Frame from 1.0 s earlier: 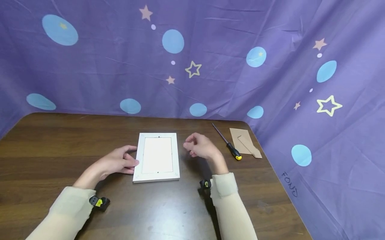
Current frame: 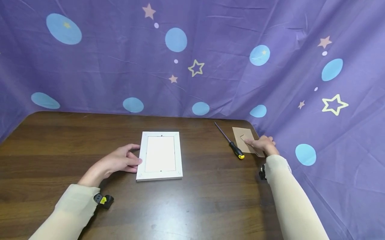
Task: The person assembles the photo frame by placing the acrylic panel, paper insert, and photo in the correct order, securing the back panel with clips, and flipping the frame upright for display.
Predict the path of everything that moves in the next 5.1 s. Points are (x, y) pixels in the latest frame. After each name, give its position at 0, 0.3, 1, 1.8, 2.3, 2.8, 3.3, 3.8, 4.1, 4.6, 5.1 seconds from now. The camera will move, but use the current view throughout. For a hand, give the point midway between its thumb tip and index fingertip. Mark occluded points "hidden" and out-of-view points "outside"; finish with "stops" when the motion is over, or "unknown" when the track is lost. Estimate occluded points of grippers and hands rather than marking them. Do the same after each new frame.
brown back panel with stand: (245, 141) (245, 141) (247, 142) (249, 134) (213, 121) (172, 137) (163, 145) (161, 149) (161, 150) stops
right hand: (251, 140) (248, 140) (247, 142) (250, 131) (216, 117) (177, 131) (169, 141) (167, 144) (167, 145) stops

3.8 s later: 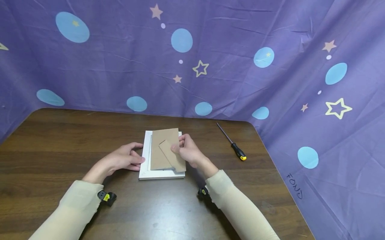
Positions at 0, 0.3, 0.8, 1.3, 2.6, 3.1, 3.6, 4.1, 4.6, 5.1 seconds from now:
right hand: (170, 144) (170, 145) (169, 146) (169, 148) (167, 147) (168, 148) (167, 152) (166, 147) stops

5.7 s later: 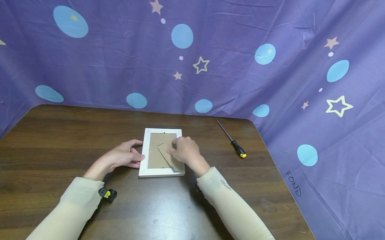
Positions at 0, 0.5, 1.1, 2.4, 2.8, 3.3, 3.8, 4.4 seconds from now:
black and yellow screwdriver: (232, 141) (232, 141) (232, 141) (232, 141) (232, 141) (230, 137) (215, 129) (198, 127)
right hand: (165, 145) (165, 146) (165, 146) (229, 141) (228, 142) (227, 139) (210, 129) (193, 127)

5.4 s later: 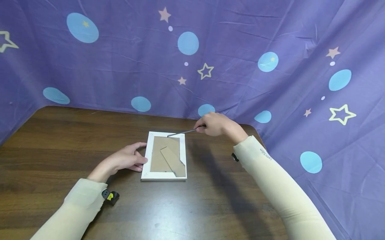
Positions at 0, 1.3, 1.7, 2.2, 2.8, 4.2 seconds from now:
black and yellow screwdriver: (195, 129) (186, 117) (185, 116) (183, 116) (187, 117) (187, 118)
right hand: (191, 130) (184, 117) (187, 113) (184, 112) (189, 113) (182, 122)

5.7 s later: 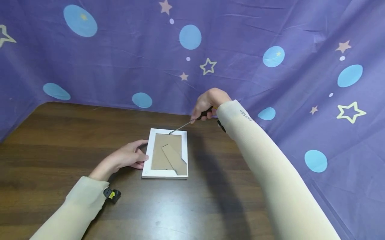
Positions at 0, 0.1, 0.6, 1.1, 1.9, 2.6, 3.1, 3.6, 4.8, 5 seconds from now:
black and yellow screwdriver: (194, 120) (194, 120) (192, 126) (193, 130) (192, 136) (190, 145) (192, 129) (190, 119) (192, 128) (192, 128)
right hand: (188, 121) (188, 122) (189, 125) (183, 133) (185, 141) (182, 146) (184, 132) (185, 121) (180, 131) (181, 132)

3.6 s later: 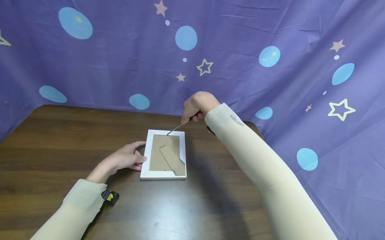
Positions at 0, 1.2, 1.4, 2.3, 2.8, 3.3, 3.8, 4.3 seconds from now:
black and yellow screwdriver: (188, 120) (191, 129) (190, 129) (184, 144) (182, 148) (180, 152) (177, 154) (177, 155)
right hand: (183, 123) (179, 132) (179, 134) (177, 144) (175, 146) (176, 152) (174, 155) (174, 157)

